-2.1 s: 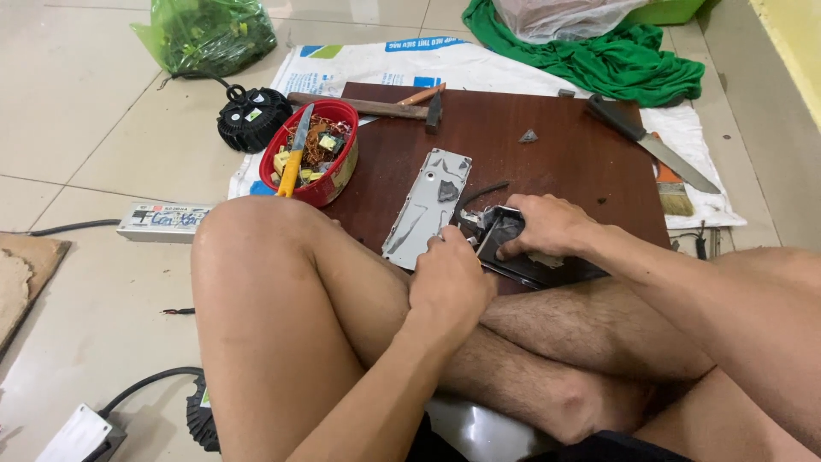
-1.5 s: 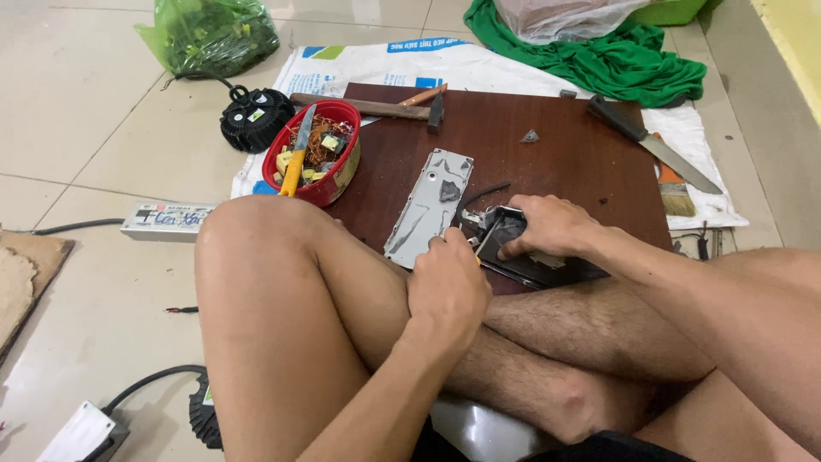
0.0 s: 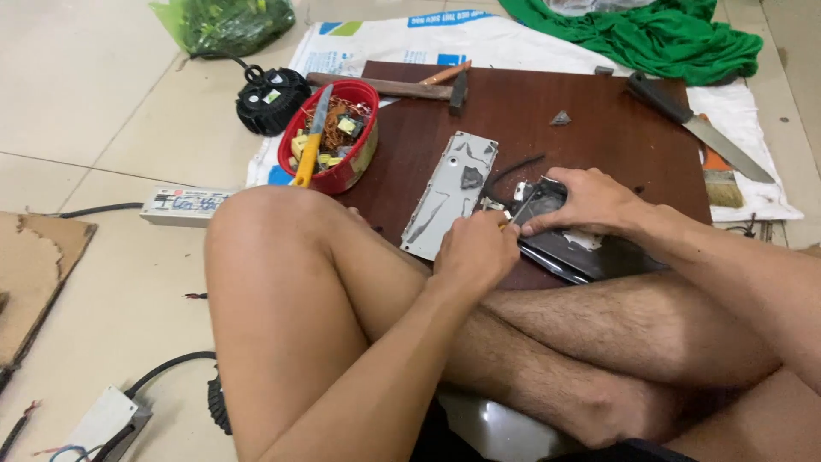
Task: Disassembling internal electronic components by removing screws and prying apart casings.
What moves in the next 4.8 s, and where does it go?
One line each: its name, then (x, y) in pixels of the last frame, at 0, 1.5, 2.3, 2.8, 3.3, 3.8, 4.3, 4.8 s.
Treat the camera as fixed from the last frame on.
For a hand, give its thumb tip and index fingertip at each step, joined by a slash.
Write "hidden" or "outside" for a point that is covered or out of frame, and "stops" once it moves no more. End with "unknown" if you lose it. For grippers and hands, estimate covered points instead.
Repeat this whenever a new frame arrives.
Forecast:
opened metal power supply with black potting: (577, 241) (583, 244) (588, 219) (557, 144) (636, 167) (622, 179) (589, 191) (606, 170)
red and yellow screwdriver: (508, 225) hidden hidden (443, 210) stops
left hand: (509, 234)/(507, 236) (510, 193)/(493, 201) (509, 185)/(470, 181) (573, 161)/(532, 152) (618, 184)/(599, 173) (597, 214)/(587, 186) (569, 203)/(576, 178) (575, 201)/(583, 163)
right hand: (522, 234)/(543, 198) (522, 222)/(553, 197) (521, 149)/(544, 163) (588, 47)/(562, 78) (664, 123)/(641, 117) (679, 154)/(660, 153) (661, 189)/(652, 180) (727, 112)/(687, 116)

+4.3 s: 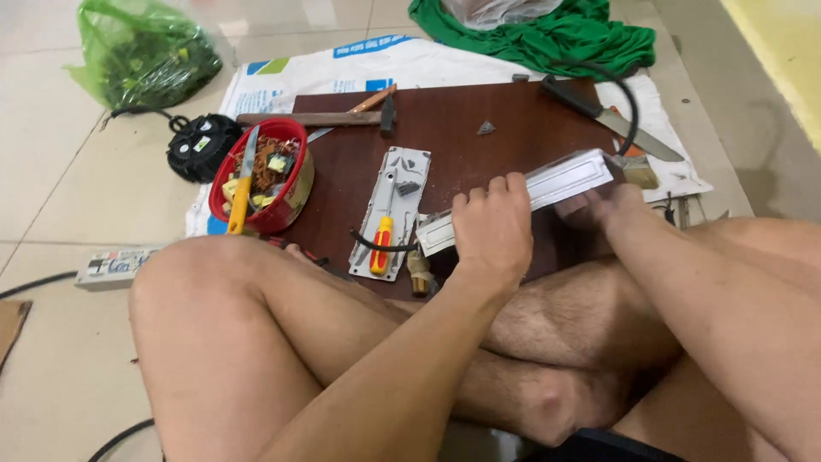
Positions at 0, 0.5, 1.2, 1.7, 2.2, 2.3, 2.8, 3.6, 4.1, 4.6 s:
opened metal power supply with black potting: (532, 193) (539, 173) (492, 179) (475, 189) (482, 192) (482, 193) (506, 184) (527, 201) (534, 193) (525, 204)
flathead screwdriver with tape-wrapped handle: (418, 267) (418, 267) (418, 267) (418, 267) (418, 267) (418, 267) (415, 234) (369, 206) (350, 189) (328, 196)
left hand: (506, 211)/(508, 186) (511, 208)/(511, 171) (487, 171)/(469, 169) (469, 202)/(453, 195) (479, 205)/(467, 191) (480, 207)/(467, 191) (446, 251)/(423, 251) (383, 220)/(387, 229) (360, 192)/(367, 215) (343, 180)/(357, 195)
right hand: (604, 181)/(595, 173) (640, 106)/(605, 113) (496, 162)/(510, 166) (464, 203)/(488, 177) (477, 204)/(498, 184) (479, 205)/(499, 185) (523, 186)/(519, 148) (549, 198)/(553, 164) (546, 185)/(564, 149) (405, 278)/(404, 272)

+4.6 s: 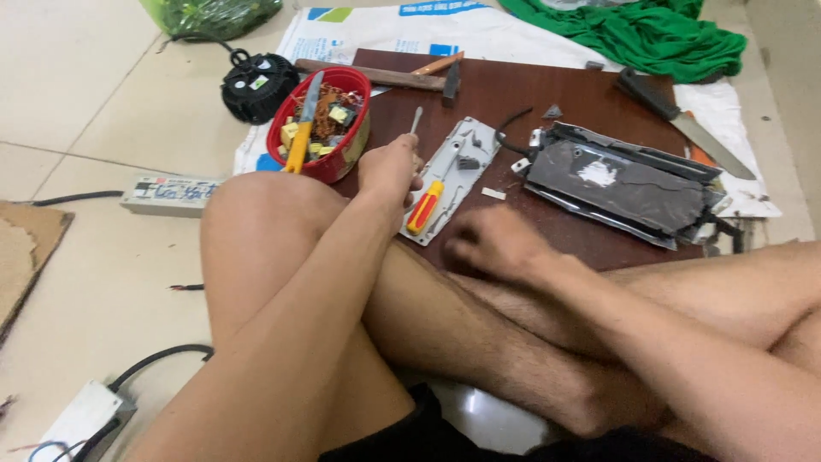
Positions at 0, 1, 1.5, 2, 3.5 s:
opened metal power supply with black potting: (616, 186) (616, 186) (616, 186) (616, 186) (595, 208)
left hand: (411, 142)/(421, 160) (402, 124)/(414, 136) (410, 129)/(418, 143) (404, 129)/(413, 143) (494, 212)/(482, 220)
right hand: (455, 250)/(452, 245) (418, 233)/(424, 235) (432, 245)/(432, 242) (440, 232)/(433, 227) (570, 256)/(589, 161)

